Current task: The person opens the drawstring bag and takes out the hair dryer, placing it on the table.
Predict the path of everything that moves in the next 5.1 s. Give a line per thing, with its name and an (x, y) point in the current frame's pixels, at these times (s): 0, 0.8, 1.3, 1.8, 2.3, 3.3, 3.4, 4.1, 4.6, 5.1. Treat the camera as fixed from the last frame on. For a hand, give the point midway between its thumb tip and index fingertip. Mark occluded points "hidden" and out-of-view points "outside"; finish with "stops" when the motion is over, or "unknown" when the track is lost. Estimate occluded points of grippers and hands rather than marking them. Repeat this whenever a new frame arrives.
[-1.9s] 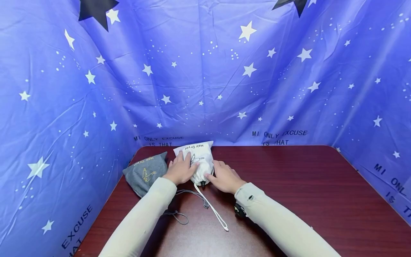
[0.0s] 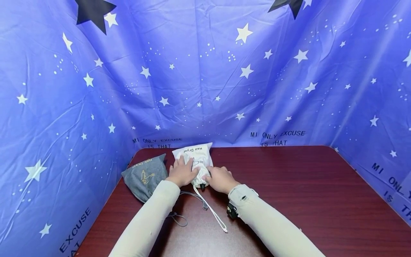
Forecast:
white drawstring bag: (197, 163) (198, 164) (199, 165) (200, 165) (201, 166) (203, 168) (203, 168) (206, 170) (208, 172) (209, 173)
right hand: (209, 173) (211, 177) (213, 178) (214, 179) (215, 180) (219, 185) (219, 184) (222, 187) (225, 189) (227, 190)

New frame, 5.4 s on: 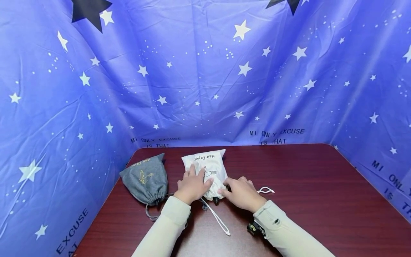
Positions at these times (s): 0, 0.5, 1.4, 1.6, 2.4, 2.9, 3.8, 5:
white drawstring bag: (208, 172) (211, 174) (216, 178) (217, 179) (221, 182) (222, 183) (226, 186) (226, 186)
left hand: (213, 174) (216, 176) (220, 179) (222, 180) (225, 182) (227, 183) (231, 187) (222, 212)
right hand: (226, 190) (229, 193) (234, 197) (236, 199) (239, 202) (241, 205) (245, 210) (248, 214)

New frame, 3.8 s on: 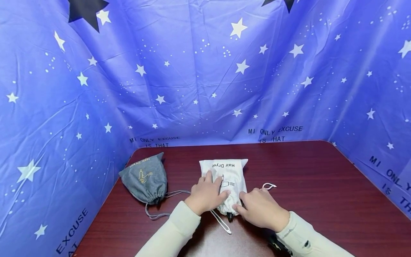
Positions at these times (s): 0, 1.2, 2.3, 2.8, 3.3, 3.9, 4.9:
white drawstring bag: (225, 184) (225, 184) (226, 182) (226, 181) (226, 179) (227, 175) (228, 174)
left hand: (230, 184) (222, 210) (227, 209) (227, 207) (229, 204) (230, 195) (232, 188)
right hand: (245, 207) (247, 211) (243, 211) (245, 209) (247, 205) (246, 196) (245, 188)

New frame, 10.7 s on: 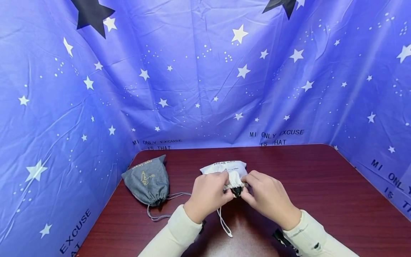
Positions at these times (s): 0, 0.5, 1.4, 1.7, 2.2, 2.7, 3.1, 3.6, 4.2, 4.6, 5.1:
left hand: (231, 190) (230, 190) (230, 189) (229, 188) (228, 187) (227, 187) (227, 186) stops

